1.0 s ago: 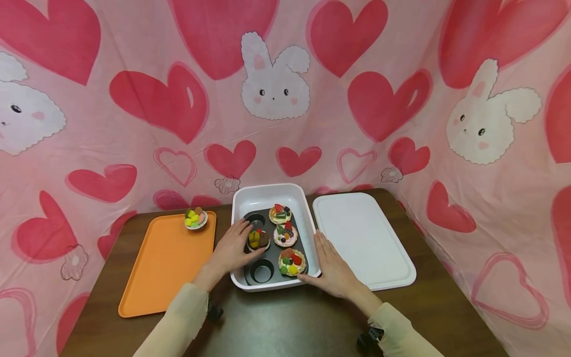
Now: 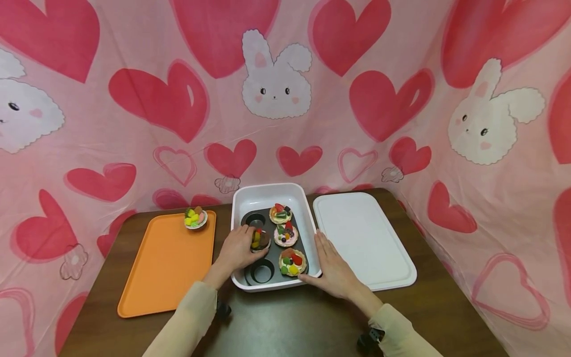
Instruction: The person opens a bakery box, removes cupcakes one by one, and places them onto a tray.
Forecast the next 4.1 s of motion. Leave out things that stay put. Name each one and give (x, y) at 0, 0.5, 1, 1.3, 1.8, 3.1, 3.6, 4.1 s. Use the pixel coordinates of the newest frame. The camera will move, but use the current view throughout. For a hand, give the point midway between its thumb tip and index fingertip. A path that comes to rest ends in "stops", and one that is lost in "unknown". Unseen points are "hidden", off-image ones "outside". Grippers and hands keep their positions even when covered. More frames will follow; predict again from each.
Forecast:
chocolate cupcake with yellow fruit: (260, 240) (259, 241) (258, 238) (258, 237) (257, 236) (233, 233) (208, 238) (186, 238)
left hand: (260, 242) (260, 244) (258, 242) (261, 241) (260, 238) (230, 235) (205, 239) (183, 240)

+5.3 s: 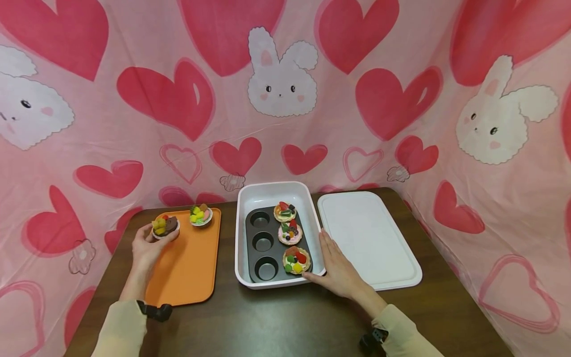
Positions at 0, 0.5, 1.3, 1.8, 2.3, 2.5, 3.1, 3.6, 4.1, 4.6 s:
left hand: (159, 227) (160, 222) (160, 219) (161, 220) (161, 220) (162, 221) (161, 218) (186, 208) (234, 208) (270, 208)

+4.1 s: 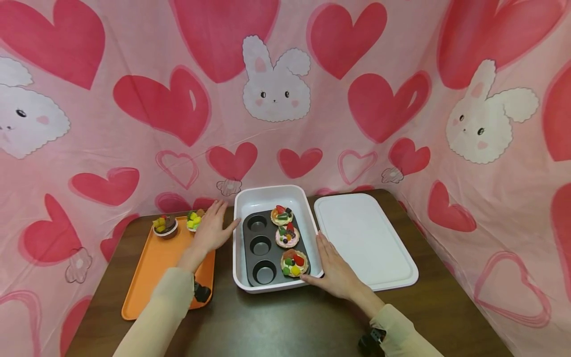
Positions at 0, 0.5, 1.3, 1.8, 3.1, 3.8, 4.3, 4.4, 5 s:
left hand: (231, 212) (267, 212) (275, 216) (277, 218) (276, 218) (279, 219) (280, 213) (280, 212) (277, 207)

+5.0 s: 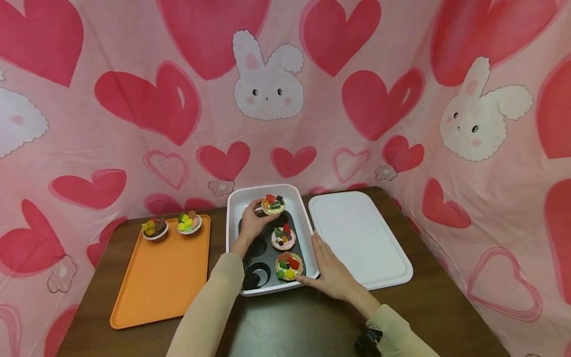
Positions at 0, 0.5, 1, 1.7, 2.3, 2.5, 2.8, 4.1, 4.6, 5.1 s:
cream cupcake with strawberry and dark berries: (273, 205) (272, 205) (266, 205) (240, 213) (213, 225) (207, 229) (200, 235) (188, 247) (185, 248) (183, 250)
left hand: (271, 208) (271, 206) (264, 206) (236, 215) (208, 226) (202, 230) (195, 237) (181, 250) stops

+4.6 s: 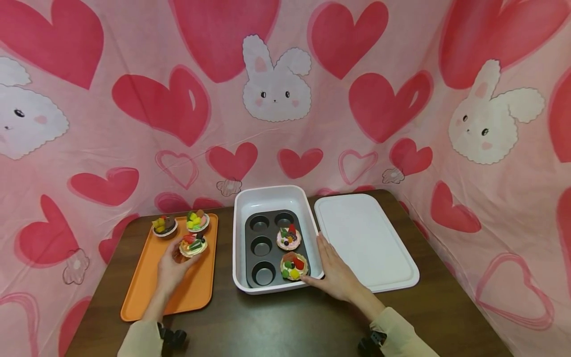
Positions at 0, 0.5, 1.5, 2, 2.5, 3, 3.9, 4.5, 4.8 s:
left hand: (188, 247) (187, 250) (190, 246) (230, 247) (260, 249) (277, 244) (284, 240) stops

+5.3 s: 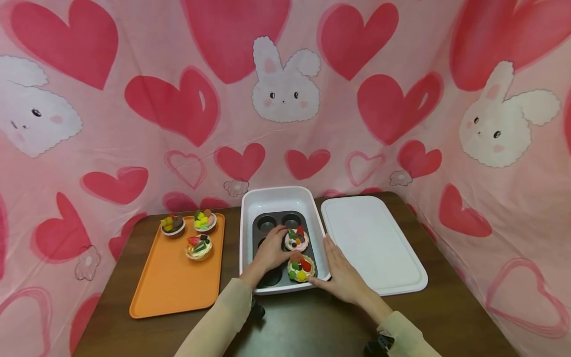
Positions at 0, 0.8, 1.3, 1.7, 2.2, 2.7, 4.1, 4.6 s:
pink frosted fruit cupcake: (296, 239) (294, 231) (293, 225) (288, 222) (287, 221) (276, 224) (202, 249) (180, 250)
left hand: (293, 244) (292, 234) (292, 231) (288, 227) (286, 224) (274, 228) (198, 253) (174, 256)

